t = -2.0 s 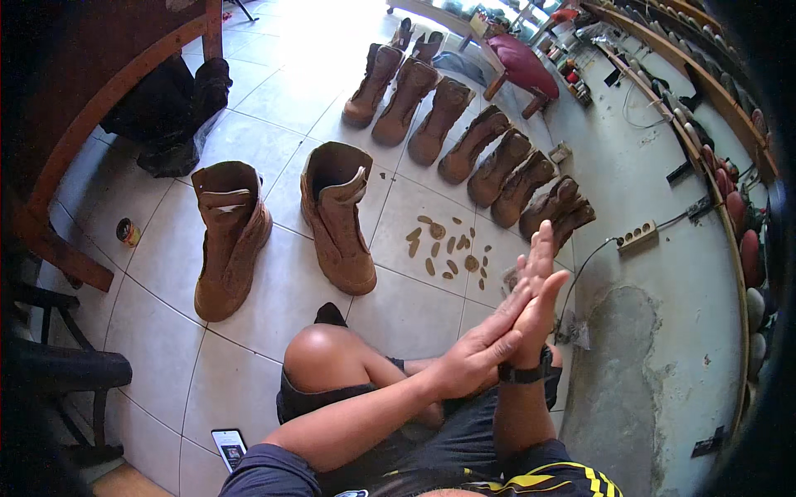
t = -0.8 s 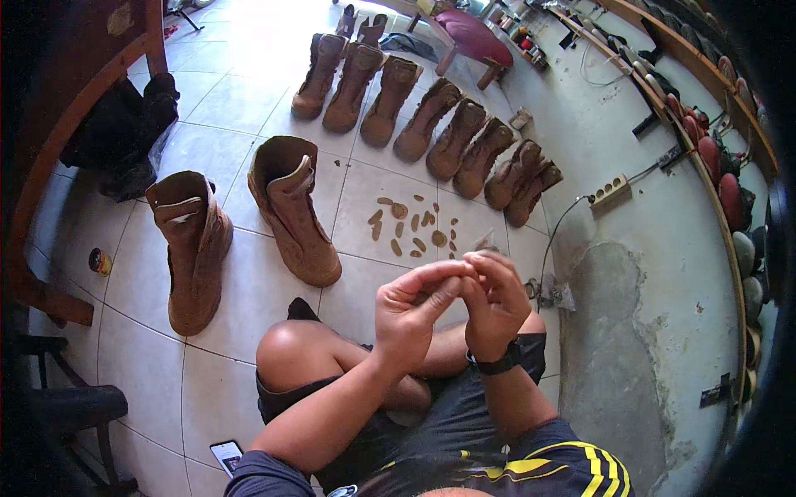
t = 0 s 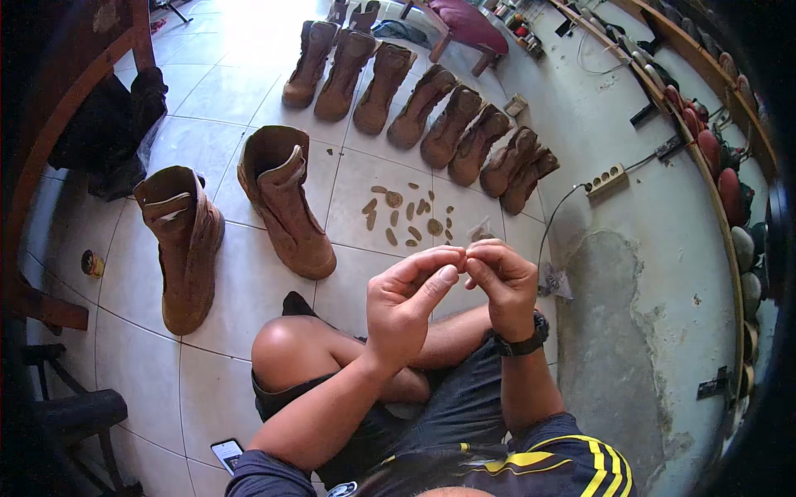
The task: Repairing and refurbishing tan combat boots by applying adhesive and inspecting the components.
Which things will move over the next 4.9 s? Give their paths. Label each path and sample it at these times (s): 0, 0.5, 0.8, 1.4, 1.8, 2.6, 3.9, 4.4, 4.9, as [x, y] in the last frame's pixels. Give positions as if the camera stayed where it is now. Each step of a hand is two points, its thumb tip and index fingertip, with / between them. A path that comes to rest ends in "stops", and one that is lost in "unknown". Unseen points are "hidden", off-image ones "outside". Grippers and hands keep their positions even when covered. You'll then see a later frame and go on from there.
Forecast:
left hand: [447, 270]/[455, 255] [455, 275]/[457, 248] [433, 264]/[441, 239] [456, 280]/[449, 248] [460, 292]/[458, 258] [468, 297]/[467, 262] [442, 271]/[439, 237] [440, 269]/[447, 252] [466, 288]/[455, 259]
right hand: [468, 262]/[465, 255] [472, 260]/[476, 260] [477, 260]/[479, 252] [470, 279]/[469, 269] [472, 286]/[476, 279] [480, 288]/[484, 282] [465, 280]/[468, 272] [448, 289]/[448, 269] [473, 290]/[465, 276]

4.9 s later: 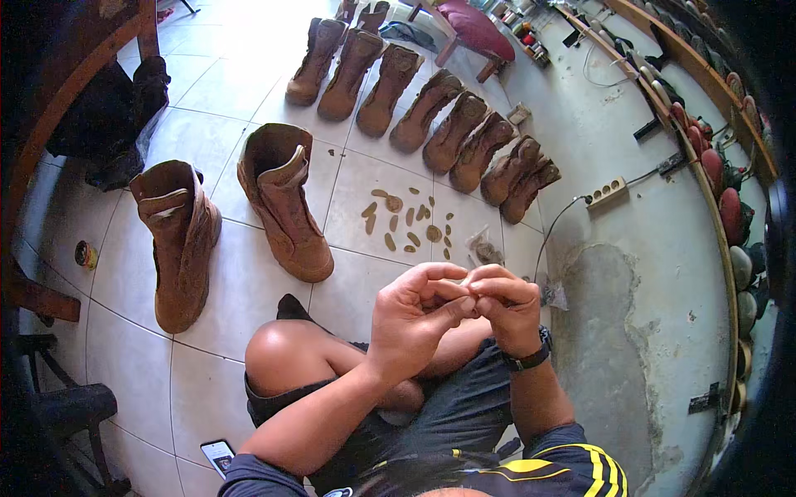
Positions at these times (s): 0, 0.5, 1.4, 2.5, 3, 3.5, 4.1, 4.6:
tan combat boot: [285, 203] [285, 203] [285, 203] [285, 203] [285, 203] [275, 189] [267, 145] [273, 137]
left hand: [470, 301]/[460, 271] [484, 318]/[474, 287] [431, 285]/[458, 289] [440, 285]/[440, 298] [354, 275]/[311, 283] [313, 237]/[275, 261] [288, 214]/[269, 220] [198, 285]/[170, 268]
right hand: [477, 304]/[470, 288] [482, 324]/[480, 310] [433, 343]/[442, 308] [443, 358]/[443, 290] [497, 309]/[480, 267] [449, 327]/[440, 289] [439, 317]/[427, 296] [430, 322]/[419, 304]

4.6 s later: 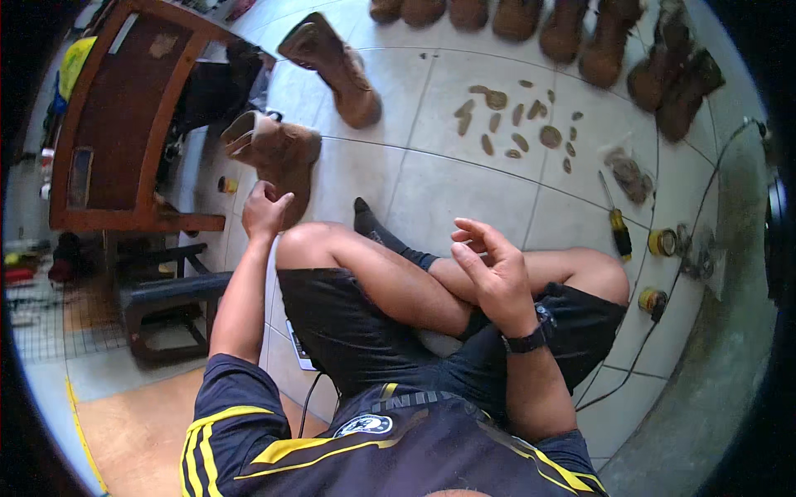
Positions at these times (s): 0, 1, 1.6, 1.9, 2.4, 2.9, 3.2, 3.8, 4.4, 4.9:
tan combat boot: [279, 157] [265, 150] [446, 251] [449, 269] [437, 294] [450, 282] [451, 276] [461, 268] [478, 260] [488, 257]
left hand: [294, 194]/[273, 183] [275, 200]/[274, 193] [422, 363]/[409, 313] [350, 266]/[275, 168] [358, 260]/[315, 150] [345, 212]/[332, 173] [368, 217]/[347, 174] [437, 247]/[368, 153] [459, 297]/[371, 200] [478, 322]/[436, 233]
right hand: [461, 249]/[463, 225] [428, 254]/[434, 232] [523, 276]/[475, 256] [536, 294]/[486, 273] [525, 301]/[475, 274] [511, 314]/[500, 248] [513, 311]/[513, 244] [515, 298]/[517, 243] [528, 283]/[504, 254] [548, 292]/[512, 267]

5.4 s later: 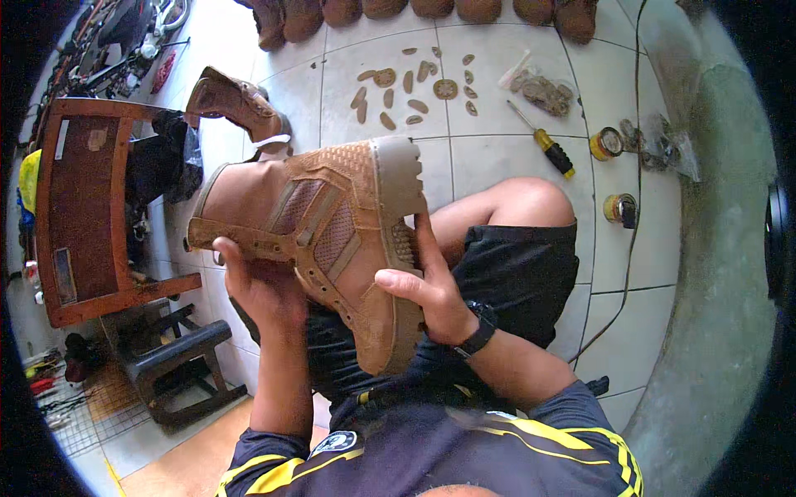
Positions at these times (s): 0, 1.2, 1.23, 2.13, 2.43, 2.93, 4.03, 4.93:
tan combat boot: [326, 236] [318, 310] [316, 309] [289, 265] [310, 257] [323, 260] [304, 288] [296, 295]
round tan plastic dial base: [445, 89] [445, 89] [445, 89] [445, 89] [445, 89] [448, 76] [312, 334] [297, 331]
left hand: [214, 239]/[245, 197] [199, 333]/[205, 308] [210, 343]/[208, 315] [267, 280]/[287, 266] [268, 268]/[293, 260] [266, 261]/[299, 244] [275, 280]/[289, 273] [267, 283]/[286, 272]
right hand: [379, 277]/[413, 195] [430, 217]/[367, 229] [434, 214]/[373, 226] [445, 103]/[452, 87] [438, 94]/[454, 74] [438, 86]/[451, 68] [333, 369]/[296, 313] [313, 358]/[285, 307]

